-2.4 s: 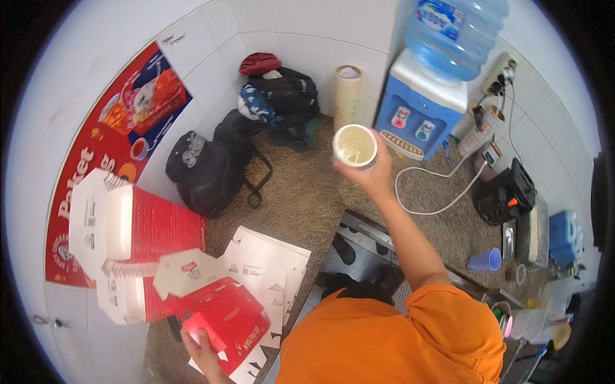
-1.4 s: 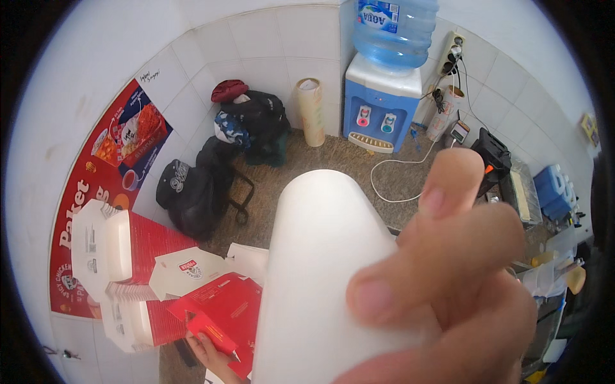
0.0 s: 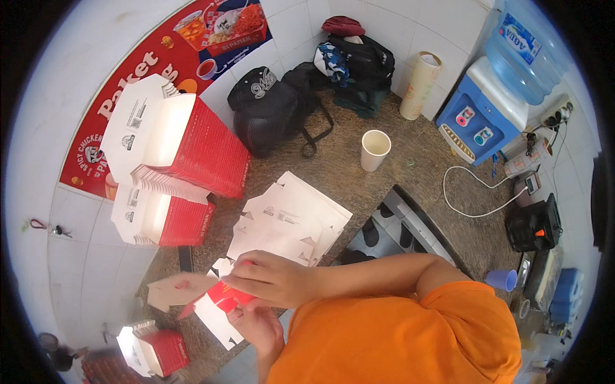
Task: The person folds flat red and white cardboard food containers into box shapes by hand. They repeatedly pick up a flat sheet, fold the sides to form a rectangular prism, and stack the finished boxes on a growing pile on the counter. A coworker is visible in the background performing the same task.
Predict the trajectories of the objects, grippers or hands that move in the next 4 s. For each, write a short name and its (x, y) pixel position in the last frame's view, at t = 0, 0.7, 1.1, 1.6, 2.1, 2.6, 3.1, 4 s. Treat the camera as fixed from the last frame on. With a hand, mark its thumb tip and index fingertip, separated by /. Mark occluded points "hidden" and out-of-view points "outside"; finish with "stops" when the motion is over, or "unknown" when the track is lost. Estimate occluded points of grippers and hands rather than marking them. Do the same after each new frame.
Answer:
red and white cardboard food box: (219, 293) (275, 290) (288, 306) (256, 272) (232, 267) (229, 285) (275, 287) (265, 258)
left hand: (234, 294)/(230, 280) (261, 306)/(262, 298) (273, 309)/(242, 298) (254, 309)/(240, 298) (213, 289)/(217, 275) (225, 281)/(230, 277) (266, 299)/(253, 288) (286, 276)/(235, 260)
right hand: (256, 312)/(233, 292) (273, 286)/(255, 269) (290, 303)/(274, 292) (278, 246)/(276, 227) (249, 301)/(242, 295) (245, 292)/(240, 283) (263, 267)/(260, 255) (266, 256)/(277, 263)

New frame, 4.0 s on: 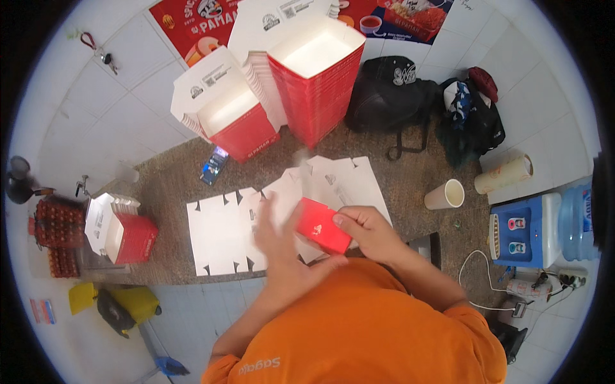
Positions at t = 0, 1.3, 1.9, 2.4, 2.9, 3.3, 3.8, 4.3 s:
red and white cardboard food box: (322, 223) (305, 50) (313, 50) (313, 42) stops
red and white cardboard food box: hidden (315, 196) (311, 203) (329, 204) (290, 222) (293, 238) (312, 272) (301, 218)
left hand: (337, 254)/(307, 210) (305, 93)/(283, 78) (338, 229)/(326, 191) (305, 220)/(303, 224) (279, 219)/(292, 210) (284, 248)/(282, 228) (300, 265)/(279, 231) (274, 244)/(267, 229)
right hand: (332, 224)/(333, 236) (333, 27)/(327, 17) (332, 13)/(343, 9) (352, 217)/(354, 210) (303, 257)/(298, 232) (316, 246)/(307, 219) (317, 270)/(314, 254) (344, 216)/(349, 196)

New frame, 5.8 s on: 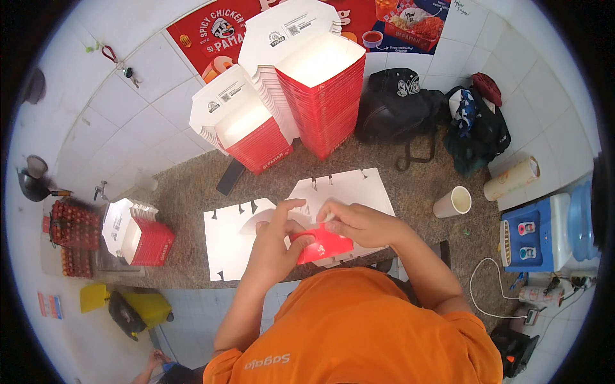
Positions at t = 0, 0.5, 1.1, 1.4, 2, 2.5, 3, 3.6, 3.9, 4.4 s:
red and white cardboard food box: (322, 243) (347, 199) (322, 29) (313, 56) (317, 65) (312, 59) (312, 63) (312, 63) (312, 63) hidden
short stack of nested red boxes: (245, 125) (245, 125) (245, 125) (245, 125) (245, 125) (244, 132) (168, 144) outside outside (295, 17)
left hand: (310, 239)/(304, 205) (370, 236)/(360, 204) (316, 103)/(294, 83) (313, 99)/(287, 87) (310, 105)/(286, 81) (227, 143)/(225, 144) (129, 185)/(132, 174) (257, 66)/(241, 39) (310, 102)/(290, 81) (305, 101)/(276, 79)
right hand: (326, 230)/(326, 227) (363, 162)/(356, 151) (336, 36)/(332, 25) (344, 47)/(338, 35) (340, 44)/(340, 37) (324, 10)/(332, 11) (276, 46)/(263, 6) outside (368, 12)/outside (349, 16)/(330, 4)

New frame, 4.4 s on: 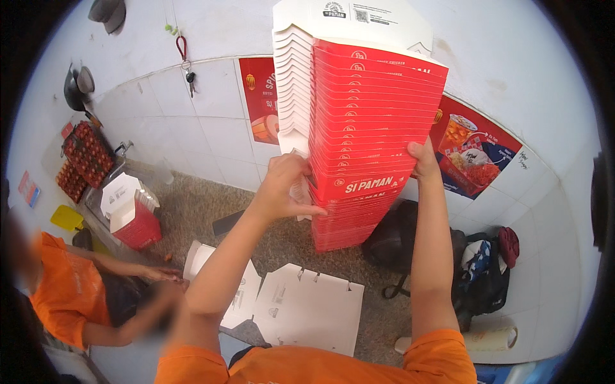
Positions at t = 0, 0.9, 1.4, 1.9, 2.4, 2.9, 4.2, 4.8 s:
bunch of flat cardboard box blanks: (309, 309) (309, 309) (309, 309) (309, 309) (309, 309) (309, 309) (308, 304) (340, 293)
left hand: (325, 213)/(309, 177) (325, 187)/(302, 153) (306, 168)/(306, 151) (306, 139)/(317, 135) (317, 154)/(324, 138) (304, 205)/(293, 188) (272, 306)/(276, 293) (312, 343)/(318, 303)
right hand: (411, 143)/(401, 115) (390, 169)/(411, 114) (398, 169)/(420, 128) (400, 171)/(423, 130) (419, 159)/(419, 139) (400, 214)/(420, 203) (350, 314)/(353, 307) (362, 303)/(348, 278)

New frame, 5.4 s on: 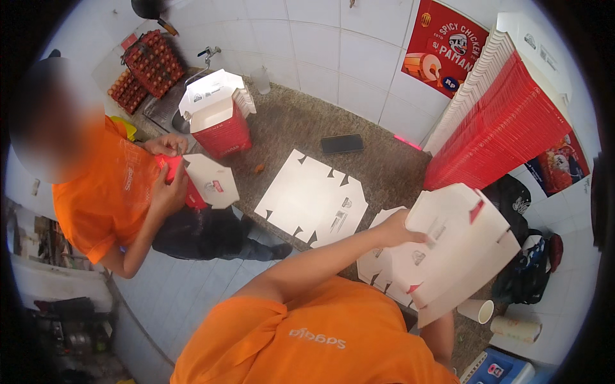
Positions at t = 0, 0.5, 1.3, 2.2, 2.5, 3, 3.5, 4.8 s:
bunch of flat cardboard box blanks: (456, 248) (415, 261) (396, 254) (446, 242) (409, 252) (394, 253) (412, 253) (402, 205)
left hand: (427, 242)/(428, 227) (388, 240)/(389, 226) (400, 267)/(404, 243) (435, 222)/(448, 173) (391, 236)/(395, 228) (381, 261)/(389, 227) (381, 246)/(380, 237) (369, 200)/(362, 188)
right hand: (473, 257)/(451, 232) (462, 247)/(443, 245) (389, 266)/(409, 242) (459, 238)/(469, 213) (418, 240)/(417, 226) (379, 252)/(396, 224) (414, 242)/(437, 226) (422, 197)/(423, 182)

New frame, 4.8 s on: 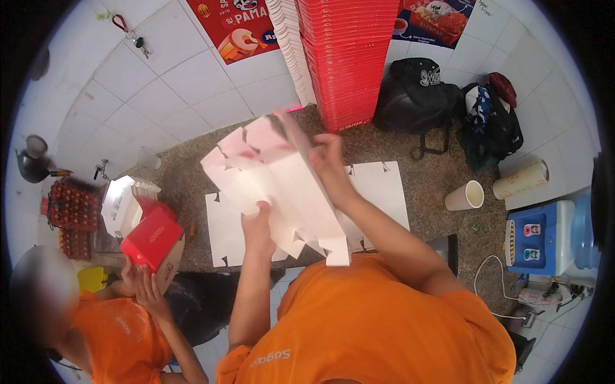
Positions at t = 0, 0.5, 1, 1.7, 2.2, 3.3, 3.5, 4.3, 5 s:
bunch of flat cardboard box blanks: (279, 187) (292, 156) (253, 196) (240, 226) stops
bunch of flat cardboard box blanks: (377, 197) (377, 197) (377, 197) (357, 206) (364, 203) (360, 193) (359, 198) (346, 220) (353, 187)
left hand: (271, 195)/(264, 187) (310, 197)/(279, 180) (237, 194)/(233, 193) (288, 214)/(266, 203) (318, 210)/(313, 190) (352, 214)/(346, 197) (326, 184)/(324, 176) (338, 202)/(337, 190) (319, 172)/(325, 154)
right hand: (307, 156)/(307, 139) (314, 169)/(349, 117) (279, 222)/(298, 165) (384, 202)/(393, 188) (398, 204)/(396, 187) (380, 160)/(355, 161) (374, 173)/(344, 175) (363, 198)/(358, 192) (419, 179)/(393, 174)

